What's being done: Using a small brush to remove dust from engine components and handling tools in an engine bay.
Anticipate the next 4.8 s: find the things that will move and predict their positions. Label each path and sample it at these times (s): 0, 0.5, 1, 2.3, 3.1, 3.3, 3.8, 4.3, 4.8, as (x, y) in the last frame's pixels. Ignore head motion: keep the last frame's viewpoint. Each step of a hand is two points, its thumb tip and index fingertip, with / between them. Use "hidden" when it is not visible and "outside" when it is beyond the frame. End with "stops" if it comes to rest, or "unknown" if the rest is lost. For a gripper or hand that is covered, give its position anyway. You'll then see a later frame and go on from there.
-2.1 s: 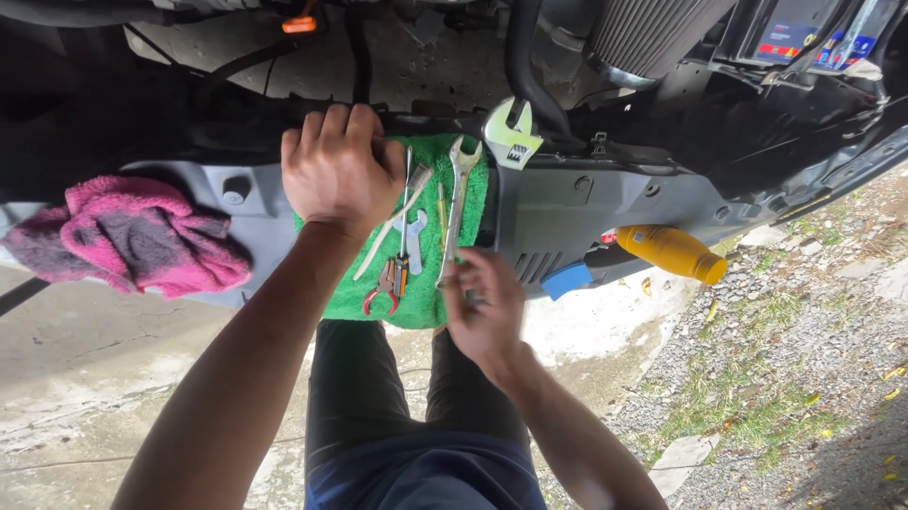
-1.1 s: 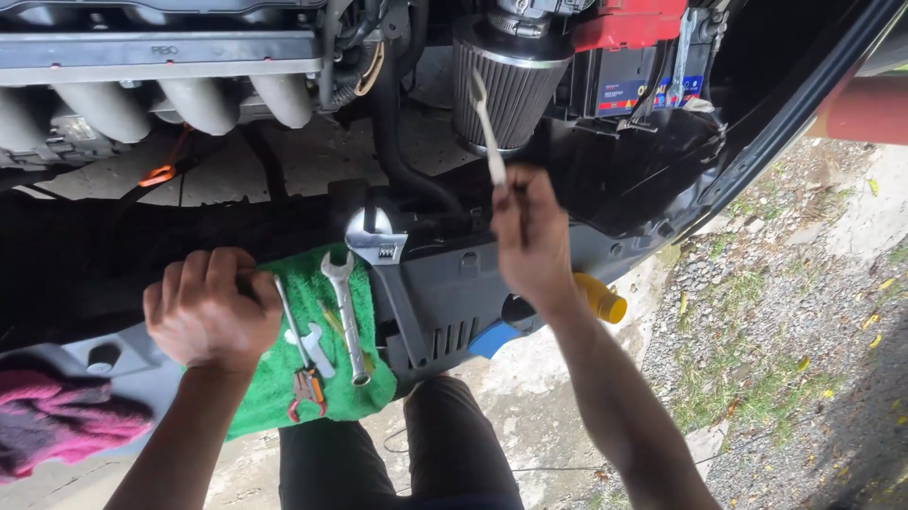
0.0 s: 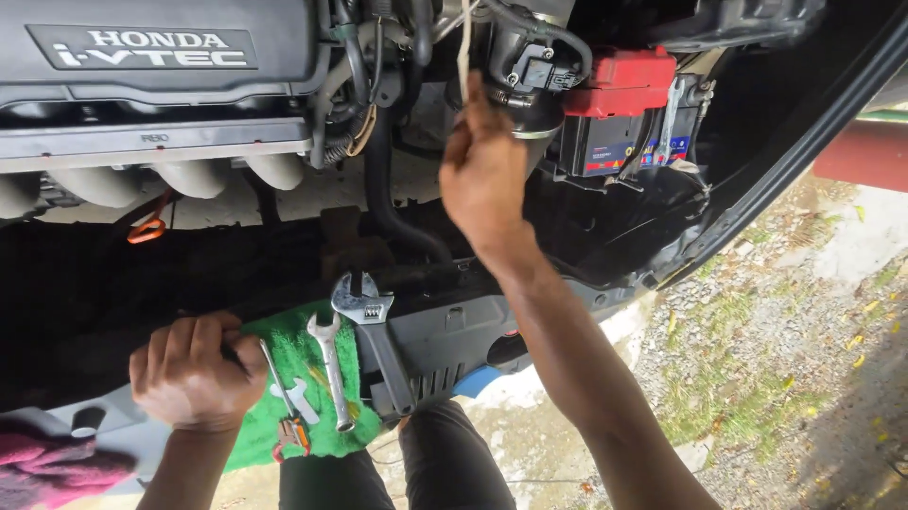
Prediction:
cream-colored toothbrush: (464, 57) (491, 26) (470, 64) (415, 153) (456, 96) (433, 107) (435, 83) (452, 63) (448, 52)
right hand: (468, 128)/(473, 74) (502, 97)/(500, 45) (478, 148)/(469, 92) (414, 222)/(421, 199) (458, 161)/(450, 139) (428, 179)/(435, 154) (417, 145)/(430, 126) (423, 104)/(439, 86) (416, 104)/(431, 80)

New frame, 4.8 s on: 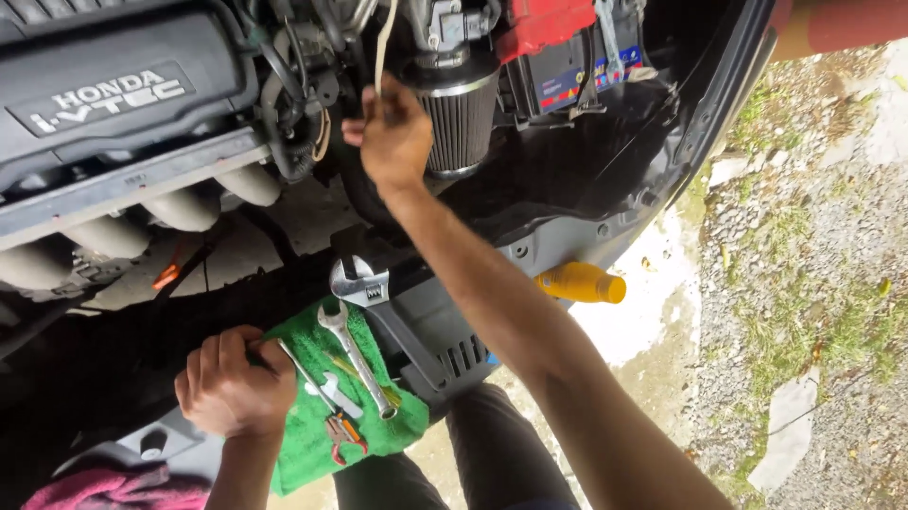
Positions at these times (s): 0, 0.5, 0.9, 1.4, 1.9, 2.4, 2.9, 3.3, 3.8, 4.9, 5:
cream-colored toothbrush: (382, 45) (371, 66) (371, 62) (359, 86) (379, 51) (373, 51) (379, 46) (377, 40) (372, 57) (377, 63) (376, 43)
right hand: (367, 100)/(376, 76) (353, 122)/(372, 95) (388, 114)/(377, 95) (346, 153)/(364, 128) (360, 91)/(371, 74) (345, 102)/(370, 72) (366, 103)/(373, 66) (360, 107)/(370, 74) (385, 104)/(383, 87) (394, 115)/(386, 125) (394, 79)/(393, 101)

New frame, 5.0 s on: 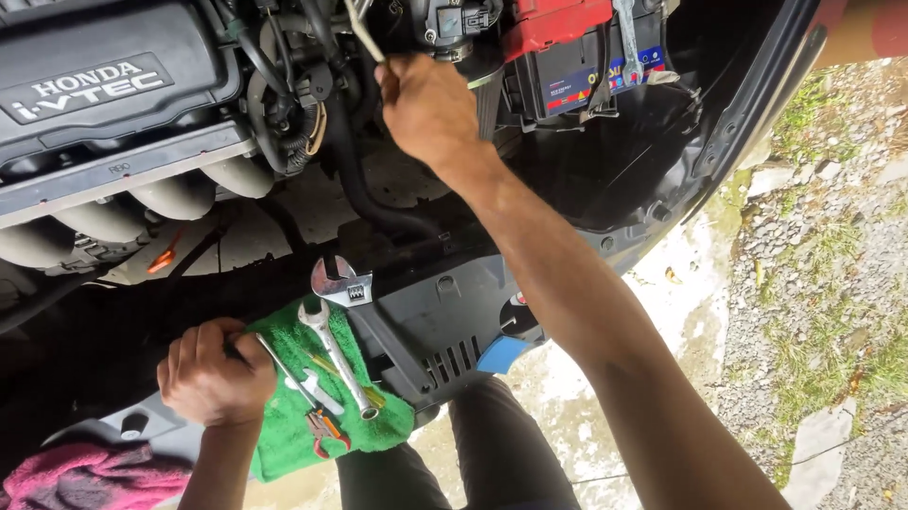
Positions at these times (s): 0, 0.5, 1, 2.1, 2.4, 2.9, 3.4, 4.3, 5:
cream-colored toothbrush: (363, 34) (373, 57) (356, 37) (356, 41) (348, 34) (365, 24) (364, 33) (391, 20) (364, 43)
right hand: (381, 72)/(382, 95) (397, 98)/(412, 121) (379, 91)/(396, 110) (383, 88)/(384, 91) (379, 87)/(383, 88) (397, 72)/(385, 40) (397, 113)/(378, 63) (390, 77)/(391, 29) (403, 146)/(377, 74)

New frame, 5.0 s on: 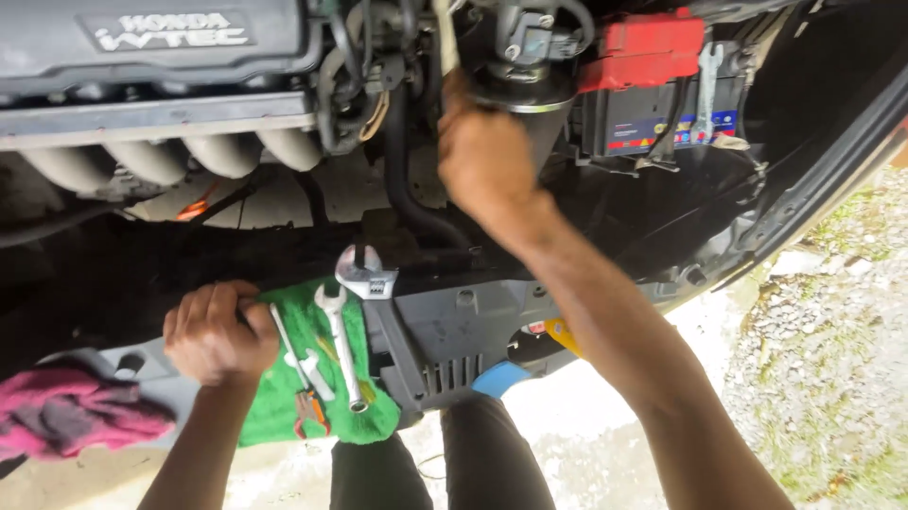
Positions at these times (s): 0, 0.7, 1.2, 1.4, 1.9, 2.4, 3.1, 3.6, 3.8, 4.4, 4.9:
cream-colored toothbrush: (447, 42) (453, 99) (456, 66) (427, 72) (428, 88) (428, 84) (435, 76) (429, 74) (440, 83) (450, 91) (433, 68)
right hand: (459, 152)/(451, 76) (480, 138)/(468, 89) (479, 114)/(467, 86) (423, 140)/(430, 117) (405, 158)/(419, 133) (407, 156)/(425, 123) (428, 120)/(425, 105) (423, 141)/(424, 118) (429, 152)/(436, 127) (461, 160)/(461, 141) (423, 127)/(412, 124)

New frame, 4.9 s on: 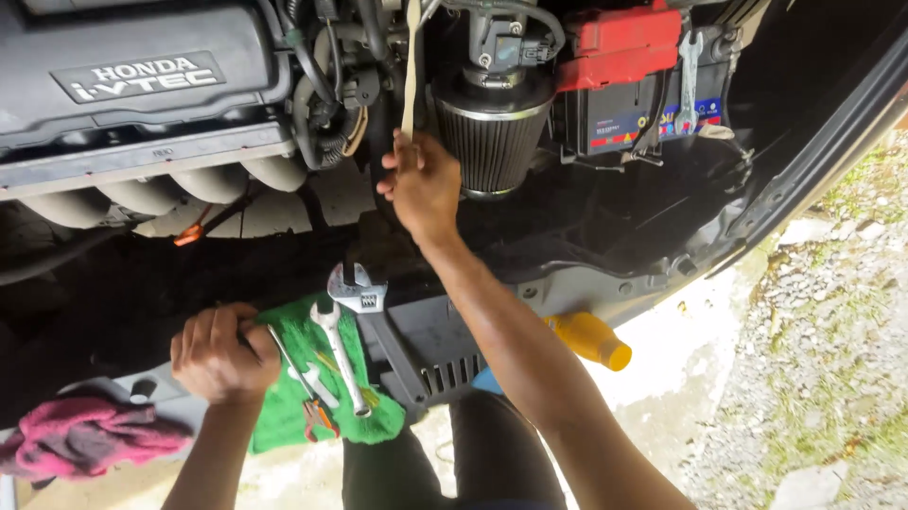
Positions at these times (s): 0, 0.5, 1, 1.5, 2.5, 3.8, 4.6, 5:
cream-colored toothbrush: (410, 78) (395, 100) (413, 70) (416, 61) (408, 92) (425, 61) (419, 81) (412, 84)
left hand: (244, 330)/(252, 324) (245, 331)/(252, 320) (241, 333)/(252, 320) (282, 307)/(286, 294) (245, 324)/(257, 313) stops
right hand: (405, 138)/(394, 135) (379, 169)/(369, 171) (396, 121)/(383, 126) (399, 121)/(387, 133) (400, 145)/(390, 163) (410, 127)/(409, 125) (427, 141)/(417, 156) (433, 124)/(413, 140)

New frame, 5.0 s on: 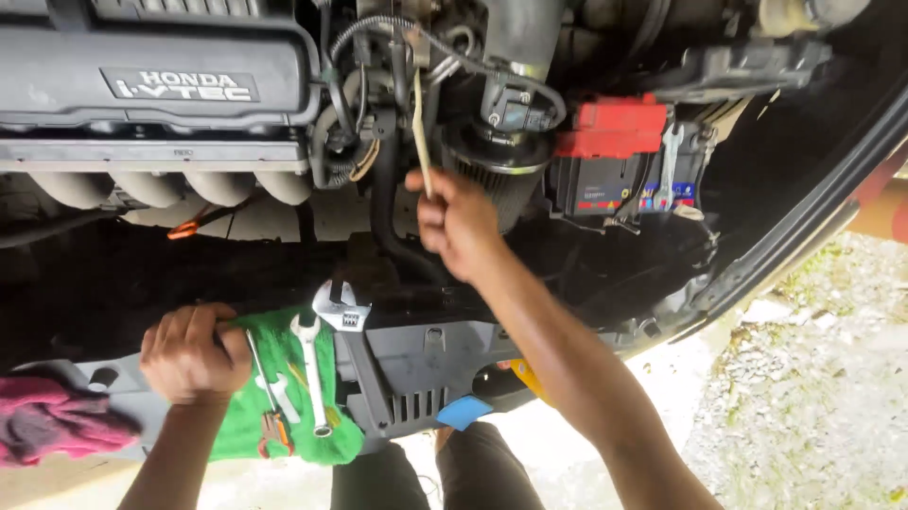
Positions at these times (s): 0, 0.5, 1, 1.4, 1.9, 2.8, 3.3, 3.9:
cream-colored toothbrush: (418, 135) (409, 134) (432, 141) (434, 140) (420, 139) (420, 108) (414, 126) (434, 109)
right hand: (432, 172)/(412, 184) (418, 180)/(397, 191) (448, 196)/(428, 206) (465, 181)/(442, 193) (437, 177)/(423, 207) (441, 125)/(423, 127) (426, 172)/(415, 163) (445, 147)/(436, 132)

